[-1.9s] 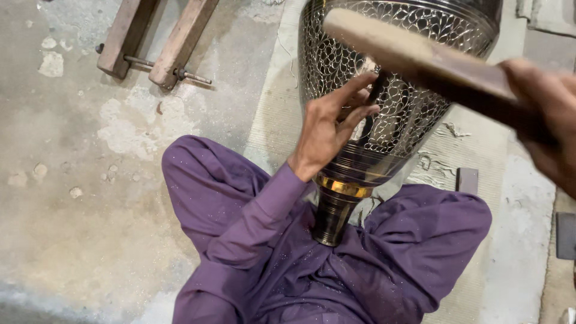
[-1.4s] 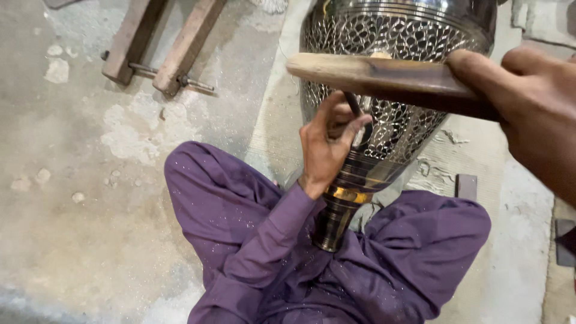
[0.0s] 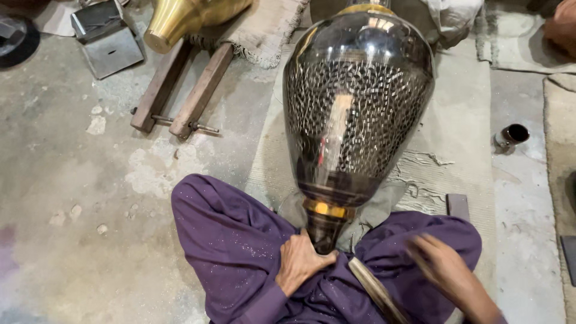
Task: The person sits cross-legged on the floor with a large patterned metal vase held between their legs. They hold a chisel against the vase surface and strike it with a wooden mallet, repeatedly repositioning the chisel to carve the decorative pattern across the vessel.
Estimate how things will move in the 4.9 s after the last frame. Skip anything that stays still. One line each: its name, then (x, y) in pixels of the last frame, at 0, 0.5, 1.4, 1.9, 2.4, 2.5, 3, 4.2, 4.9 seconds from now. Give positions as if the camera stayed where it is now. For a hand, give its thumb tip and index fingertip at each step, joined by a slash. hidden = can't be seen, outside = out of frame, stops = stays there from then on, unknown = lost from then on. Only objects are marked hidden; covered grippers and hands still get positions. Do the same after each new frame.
large black engraved metal vase: (353, 117) (355, 114) (354, 104) (356, 99) (356, 98) (356, 99) (357, 100) (354, 121) (350, 127)
dark metal chisel: (318, 237) (314, 234) hidden hidden hidden hidden hidden (270, 100) (273, 92)
grey cloth pad: (378, 207) (380, 201) (372, 210) (374, 208) (374, 208) (375, 204) (354, 228) (365, 222) (365, 222)
left hand: (334, 253)/(307, 238) (329, 250)/(303, 234) (325, 242)/(301, 232) (326, 241)/(306, 228) (327, 242)/(306, 225) (328, 243)/(308, 226) (328, 243)/(307, 230) (279, 69)/(290, 83) (277, 70)/(290, 75)
right hand: (404, 255)/(403, 239) (329, 241)/(327, 216) (314, 225)/(311, 220) (318, 220)/(311, 209) (319, 232)/(314, 206) (331, 237)/(328, 210) (337, 193)/(326, 182) (447, 90)/(424, 87) (431, 116)/(400, 108)

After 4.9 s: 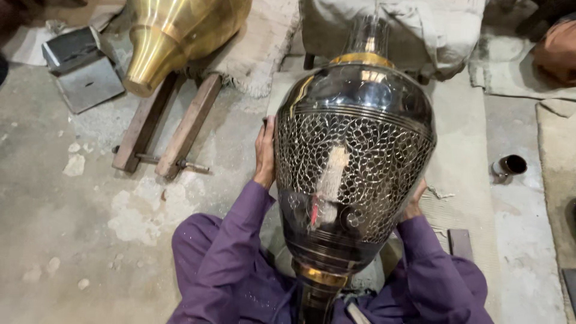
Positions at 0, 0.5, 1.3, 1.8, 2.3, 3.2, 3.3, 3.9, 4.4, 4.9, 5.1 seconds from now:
dark metal chisel: (265, 123) (260, 135) (243, 185) (290, 158) (344, 159) (359, 159) (359, 159) (358, 162) (359, 164) (375, 167) (381, 172)
flat wooden mallet: (357, 313) (357, 313) (357, 313) outside (471, 304) (495, 166) (492, 164) (418, 161) (421, 162) (443, 171) (440, 178)
left hand: (269, 102)/(283, 104) (270, 112)/(274, 112) (256, 187)/(244, 170) (303, 175)/(287, 140) (345, 177)/(344, 142) (352, 175)/(362, 148) (352, 174)/(361, 147) (352, 177)/(362, 150) (354, 176)/(366, 149) (361, 184)/(379, 154) (364, 188)/(389, 161)
right hand: (429, 145)/(396, 136) (424, 164)/(405, 153) (418, 323)/(420, 299) outside/(403, 322) (431, 323)/(435, 298) (447, 199)/(476, 168) (450, 195)/(479, 162) (463, 191)/(459, 145) (464, 190)/(461, 153) (468, 207)/(475, 180) (460, 221)/(470, 194)

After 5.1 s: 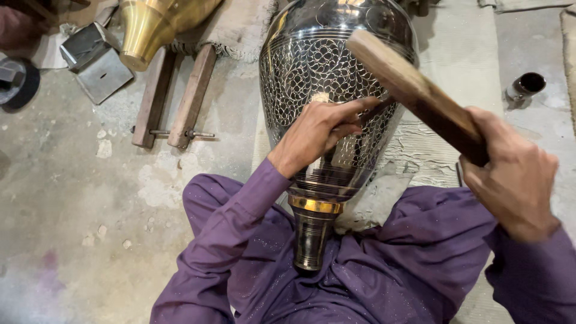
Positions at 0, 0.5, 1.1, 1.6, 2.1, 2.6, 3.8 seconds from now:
dark metal chisel: (373, 110) (393, 134) (366, 109) (362, 107) (342, 112) (359, 108) (373, 107)
flat wooden mallet: (419, 95) (446, 133) (503, 78) (410, 80) (377, 72) (414, 75) (438, 73)
left hand: (360, 129)/(379, 97) (367, 134)/(398, 124) (353, 127)/(365, 95) (352, 129)/(360, 97) (344, 130)/(337, 101) (354, 128)/(356, 94) (359, 127)/(374, 97)
right hand: (465, 148)/(472, 117) (439, 178)/(460, 166) (456, 131)/(480, 108) (482, 119)/(471, 71) (455, 103)/(443, 59) (473, 123)/(468, 73) (477, 125)/(481, 74)

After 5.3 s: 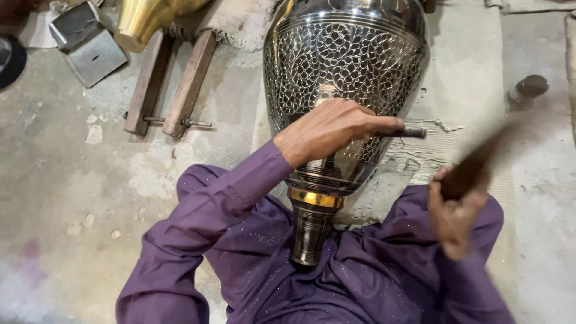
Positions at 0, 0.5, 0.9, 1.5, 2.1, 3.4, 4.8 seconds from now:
dark metal chisel: (399, 133) (381, 107) (354, 105) (370, 103) (380, 112) (400, 135) (391, 121)
flat wooden mallet: (481, 157) (490, 98) (422, 59) (432, 69) (434, 98) (472, 144) (506, 126)
left hand: (372, 128)/(401, 122) (358, 123)/(376, 97) (352, 123)/(354, 92) (359, 126)/(365, 92) (365, 130)/(382, 101) (372, 141)/(406, 122) (362, 127)/(390, 109)
right hand: (437, 181)/(456, 161) (479, 133)/(480, 90) (484, 105)/(476, 61) (476, 125)/(478, 72) (482, 134)/(492, 99) (450, 179)/(477, 161) (455, 158)/(479, 141)

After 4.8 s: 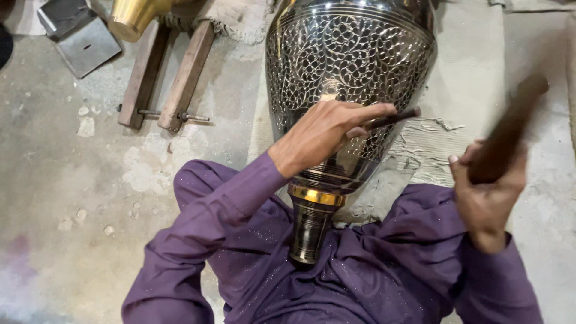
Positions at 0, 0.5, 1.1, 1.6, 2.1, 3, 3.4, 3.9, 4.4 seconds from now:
dark metal chisel: (392, 119) (359, 107) (334, 116) (391, 113) (393, 116) (402, 130) (403, 137) (400, 164) (401, 163)
flat wooden mallet: (508, 126) (425, 59) (394, 59) (424, 108) (507, 94) (458, 126) (461, 174) (443, 176) (426, 202)
left hand: (363, 125)/(392, 107) (352, 127)/(356, 94) (345, 130)/(333, 104) (368, 135)/(392, 101) (370, 136)/(394, 105) (372, 140)/(404, 120) (372, 137)/(403, 125) (380, 151)/(407, 153) (381, 153)/(408, 153)
right hand: (455, 158)/(480, 141) (473, 105)/(483, 59) (479, 115)/(452, 76) (463, 162)/(466, 124) (472, 153)/(491, 122) (455, 172)/(469, 160) (448, 191)/(461, 175) (422, 199)/(441, 199) (405, 206)/(419, 206)

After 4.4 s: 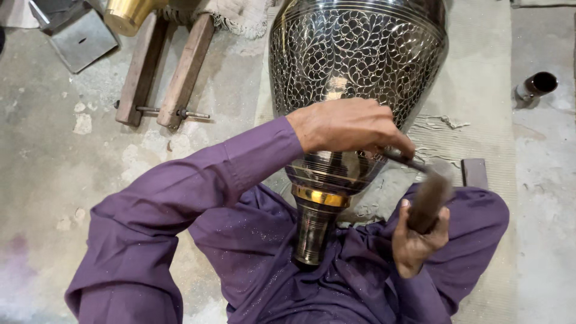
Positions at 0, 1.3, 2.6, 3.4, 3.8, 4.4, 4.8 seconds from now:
dark metal chisel: (405, 161) (406, 164) (396, 117) (343, 115) (376, 109) (407, 133) (409, 134)
flat wooden mallet: (429, 200) (432, 214) (460, 87) (389, 74) (454, 67) (528, 148) (492, 139)
left hand: (385, 151)/(412, 151) (382, 143)/(412, 144) (368, 134)/(391, 104) (350, 131)/(342, 102) (365, 126)/(374, 99) (373, 144)/(407, 122) (375, 145)/(408, 123)
right hand: (408, 204)/(422, 204) (415, 211)/(433, 211) (480, 155)/(512, 108) (472, 103)/(458, 57) (477, 135)/(497, 83) (458, 175)/(478, 165) (463, 175)/(485, 163)

